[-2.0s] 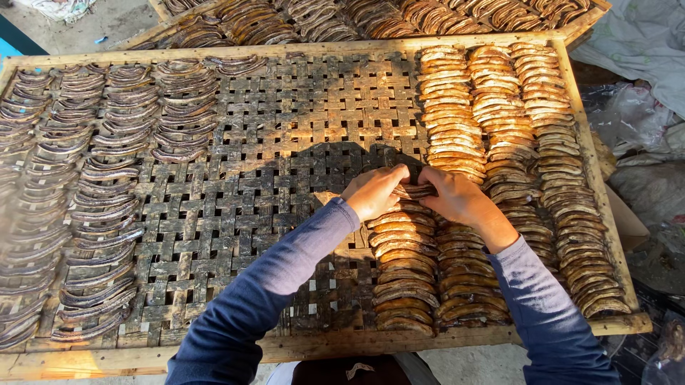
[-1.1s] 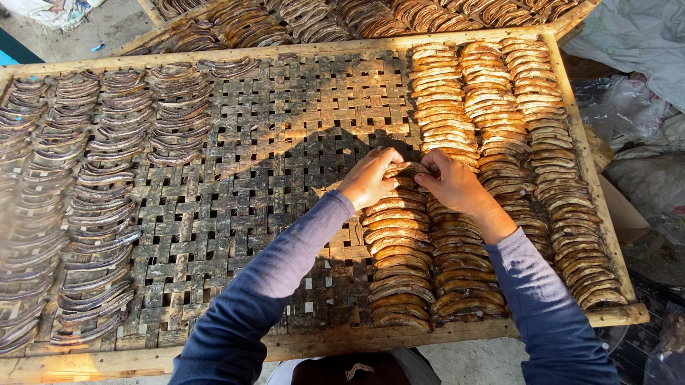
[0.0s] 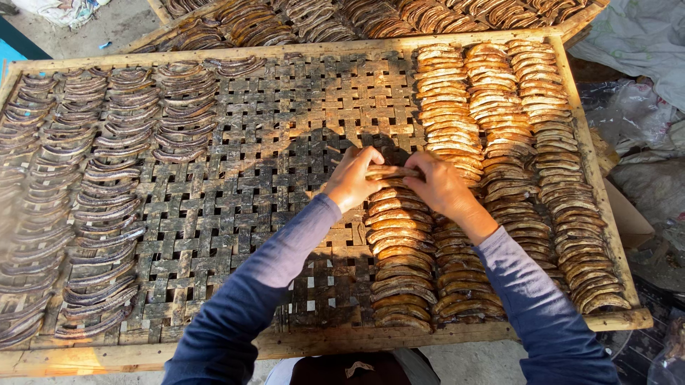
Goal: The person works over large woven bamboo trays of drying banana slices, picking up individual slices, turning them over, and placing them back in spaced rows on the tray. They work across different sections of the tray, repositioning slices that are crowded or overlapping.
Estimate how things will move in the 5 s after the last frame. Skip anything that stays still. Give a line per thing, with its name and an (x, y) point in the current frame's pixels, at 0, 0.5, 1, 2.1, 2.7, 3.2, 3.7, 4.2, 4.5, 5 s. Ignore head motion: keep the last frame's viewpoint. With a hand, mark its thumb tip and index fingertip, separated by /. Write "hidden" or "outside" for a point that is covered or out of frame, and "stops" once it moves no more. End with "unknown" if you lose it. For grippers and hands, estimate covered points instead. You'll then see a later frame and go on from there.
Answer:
bunch of dried banana slices: (392, 172) (403, 174) (398, 169) (392, 165) (385, 157) stops
bunch of dried banana slices: (184, 135) (184, 135) (184, 135) (184, 135) (184, 135) (184, 135) (184, 135) (170, 124) (171, 116) (169, 96)
left hand: (378, 186)/(376, 165) (385, 184)/(385, 172) (382, 171)/(384, 156) (370, 176)/(367, 174) (362, 167)/(355, 167) (230, 205)/(224, 198) (129, 155)/(118, 129) (126, 144)/(117, 129) (123, 119)/(114, 106) (127, 99)/(125, 87)
right hand: (408, 180)/(411, 169) (416, 180)/(420, 167) (411, 177)/(415, 162) (414, 163)/(410, 157) (422, 164)/(390, 144) (385, 142)/(373, 133) (163, 158)/(160, 129) (152, 128)/(146, 120) (138, 120)/(133, 98) (144, 104)/(137, 92)

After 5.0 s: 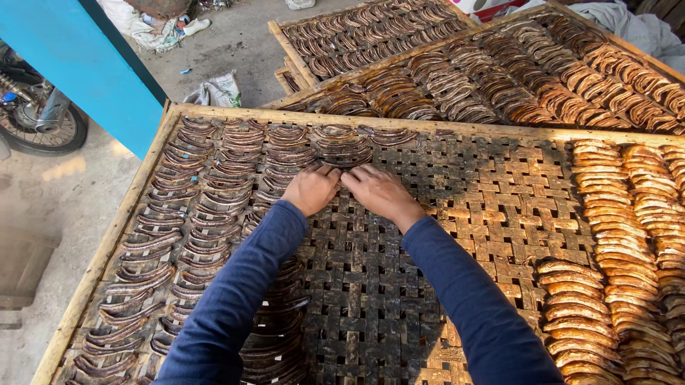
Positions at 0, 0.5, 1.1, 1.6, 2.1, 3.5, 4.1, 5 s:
bunch of dried banana slices: (341, 173) (339, 165) (467, 205) (573, 251) (567, 249) (566, 234) (571, 231) (572, 224)
left hand: (335, 183)/(335, 172) (333, 171)/(334, 158) (470, 224)/(469, 199) (584, 265)/(605, 244) (593, 265)/(603, 245) (579, 245)/(583, 229) (581, 238)/(578, 228) (580, 223)/(578, 212)
right hand: (353, 191)/(348, 178) (353, 176)/(347, 163) (496, 225)/(493, 204) (614, 279)/(611, 245) (614, 276)/(611, 248) (605, 253)/(606, 236) (605, 240)/(603, 230) (610, 228)/(609, 232)

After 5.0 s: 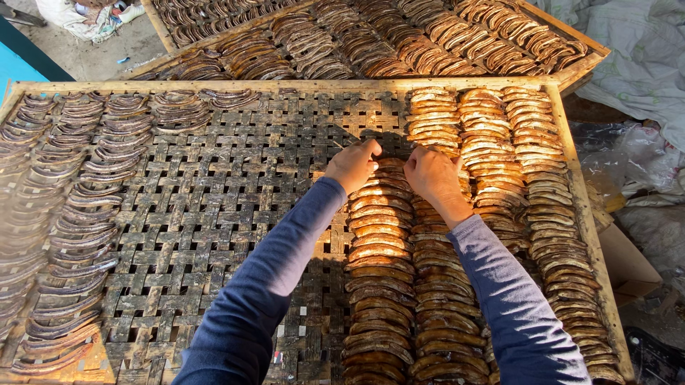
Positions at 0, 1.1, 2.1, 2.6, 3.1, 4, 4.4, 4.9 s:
bunch of dried banana slices: (389, 166) (375, 172) (375, 172) (375, 172) (375, 172) hidden hidden hidden
small bunch of dried banana slices: (180, 115) (180, 115) (182, 106) (171, 98) (238, 126) (369, 149) stops
left hand: (376, 161)/(377, 151) (168, 138)/(162, 126) (149, 105)/(142, 94) (127, 84)/(129, 72) (196, 132)/(205, 118) (347, 150)/(356, 133) (353, 148)/(353, 132) (352, 143)/(351, 136)
right hand: (409, 164)/(412, 168) (233, 168)/(238, 149) (157, 106)/(157, 95) (143, 90)/(139, 75) (222, 119)/(222, 112) (374, 151)/(378, 139) (378, 152)/(383, 140) (381, 148)/(388, 138)

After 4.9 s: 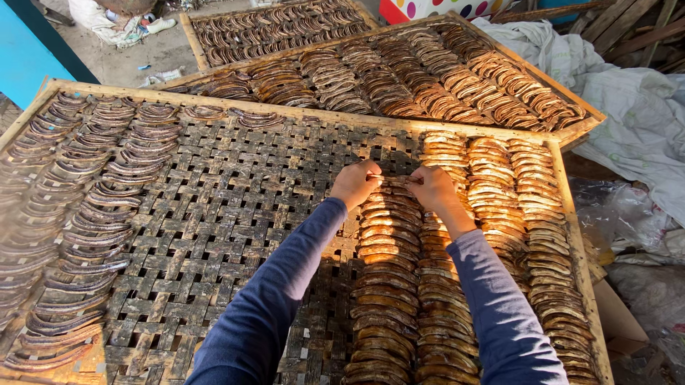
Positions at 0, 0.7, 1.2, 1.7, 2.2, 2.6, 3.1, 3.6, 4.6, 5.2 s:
dried banana slice: (259, 124) (259, 124) (259, 124) (259, 124) (259, 124) (250, 127) (267, 146) (380, 168) hidden hidden
dried banana slice: (259, 119) (259, 119) (259, 119) (259, 119) (259, 119) (244, 123) (233, 126) (240, 181) (395, 161) (389, 165)
left hand: (379, 178)/(378, 171) (377, 172)/(382, 162) (346, 157)/(350, 155) (232, 124)/(232, 99) (230, 117)/(229, 92) (232, 120)/(233, 105) (215, 126)/(216, 118) (214, 187)/(220, 180) (391, 173)/(395, 165) (382, 163)/(384, 158)
right hand: (405, 185)/(411, 177) (414, 171)/(409, 168) (418, 165)/(416, 161) (262, 126)/(258, 104) (253, 121)/(246, 102) (248, 125)/(249, 115) (264, 134)/(264, 130) (386, 161)/(383, 154) (401, 160)/(399, 153) (400, 167)/(395, 158)

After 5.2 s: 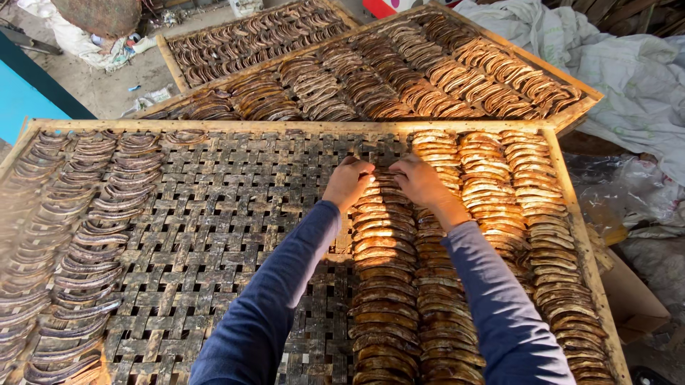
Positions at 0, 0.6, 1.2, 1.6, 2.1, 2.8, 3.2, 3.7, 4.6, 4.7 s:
dried banana slice: (184, 138) (184, 138) (184, 138) (183, 135) (182, 141) (205, 155) (237, 232) (354, 189) (381, 165) (383, 166)
left hand: (373, 171)/(375, 165) (295, 204)/(295, 195) (38, 378)/(21, 371) (102, 373)/(89, 365) (83, 382)/(71, 381) outside/(56, 380) (194, 245)/(211, 242) (337, 190)/(333, 182) (369, 159)/(372, 154) (368, 161)/(376, 155)
right hand: (392, 174)/(386, 164) (385, 154)/(387, 151) (185, 153)/(187, 126) (164, 140)/(165, 120) (165, 147)/(162, 130) (189, 165)/(191, 156) (224, 240)/(226, 231) (365, 184)/(367, 182) (387, 153)/(394, 157) (389, 153)/(396, 153)

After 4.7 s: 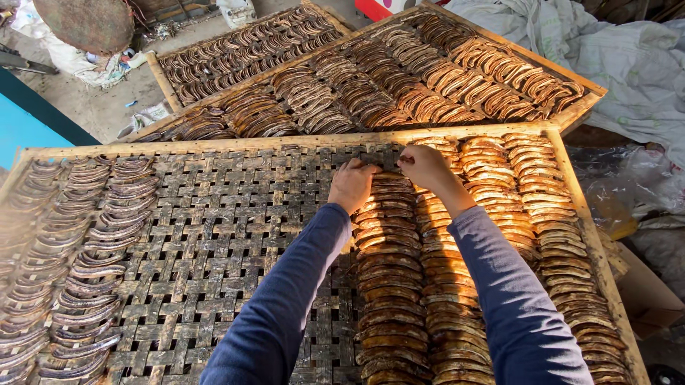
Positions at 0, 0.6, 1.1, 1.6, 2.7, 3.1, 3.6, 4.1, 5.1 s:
bunch of curved dried banana slices: outside outside outside outside outside (62, 375) (50, 365) (186, 308) (379, 147)
left hand: (373, 172)/(381, 165) (348, 168)/(355, 160) (193, 219)/(195, 208) outside outside outside/(23, 384) outside/(18, 360) (155, 334)/(160, 305) (374, 148)/(372, 130)
right hand: (394, 162)/(401, 161) (388, 168)/(391, 165) (397, 149)/(393, 147) (176, 365)/(171, 339) outside (74, 381)/(63, 367) (58, 383)/(49, 350) (200, 322)/(205, 308) (387, 155)/(391, 134)

